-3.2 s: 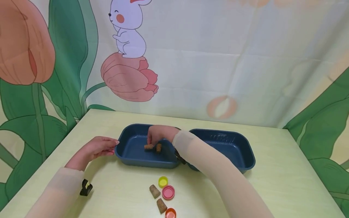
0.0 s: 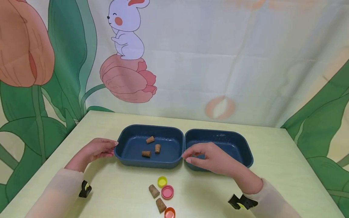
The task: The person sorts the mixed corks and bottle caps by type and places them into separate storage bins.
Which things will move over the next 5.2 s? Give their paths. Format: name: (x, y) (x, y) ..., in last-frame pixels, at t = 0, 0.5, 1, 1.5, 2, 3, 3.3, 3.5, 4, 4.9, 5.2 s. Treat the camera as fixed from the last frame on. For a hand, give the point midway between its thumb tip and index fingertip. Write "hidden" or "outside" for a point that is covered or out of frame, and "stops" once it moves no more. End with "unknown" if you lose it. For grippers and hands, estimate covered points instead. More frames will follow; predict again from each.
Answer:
orange bottle cap: (170, 213) (170, 213) (170, 213) (170, 213) (170, 213) (179, 209) (189, 203) (198, 196) (213, 182) (227, 149) (229, 141)
right hand: (180, 154) (178, 175) (174, 192) (168, 205) (164, 205) (175, 200) (185, 194) (192, 189) (205, 176) (217, 146) (219, 138)

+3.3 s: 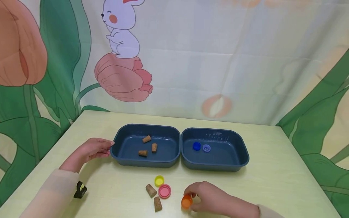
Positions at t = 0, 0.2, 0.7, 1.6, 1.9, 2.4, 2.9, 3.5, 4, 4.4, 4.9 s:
orange bottle cap: (187, 202) (195, 195) (210, 180) (223, 147) (225, 139) (227, 130) (227, 127) (217, 136) (215, 141) (216, 142) (216, 145)
right hand: (182, 193) (189, 188) (201, 174) (214, 145) (215, 137) (218, 129) (217, 126) (209, 132) (207, 137) (208, 139) (208, 141)

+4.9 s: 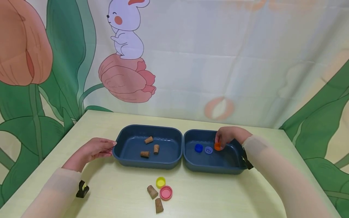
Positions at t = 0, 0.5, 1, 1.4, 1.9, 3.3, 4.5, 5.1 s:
right hand: (210, 143) (210, 144) (210, 145) (210, 146) (211, 144) (221, 136) (182, 171) (169, 181)

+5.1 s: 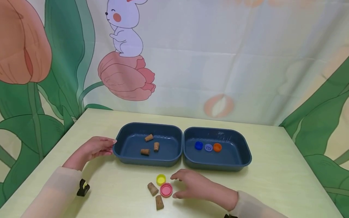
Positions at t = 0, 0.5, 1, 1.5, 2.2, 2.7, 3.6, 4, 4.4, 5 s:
pink bottle cap: (166, 190) (166, 190) (166, 190) (166, 190) (168, 189) (173, 187) (201, 177) (215, 171) (224, 162) (233, 138)
right hand: (170, 179) (169, 180) (167, 181) (166, 183) (167, 181) (172, 179) (195, 171) (207, 166) (215, 159) (223, 137)

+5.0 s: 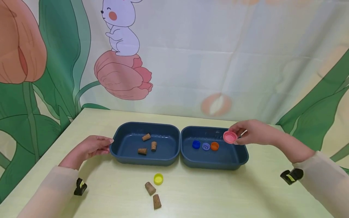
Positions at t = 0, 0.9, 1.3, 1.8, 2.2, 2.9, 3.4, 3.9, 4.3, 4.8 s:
pink bottle cap: (230, 137) (223, 118) (215, 126) (207, 133) (203, 139) (202, 148) (201, 151) stops
right hand: (221, 136) (215, 119) (207, 124) (200, 131) (196, 136) (195, 144) (195, 147) stops

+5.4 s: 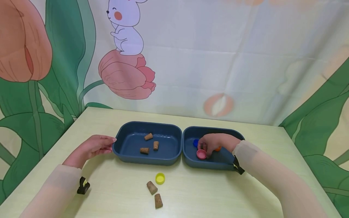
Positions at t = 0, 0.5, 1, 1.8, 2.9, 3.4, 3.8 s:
right hand: (197, 149) (198, 147) (201, 134) (205, 133) (173, 173) (163, 186) (159, 189)

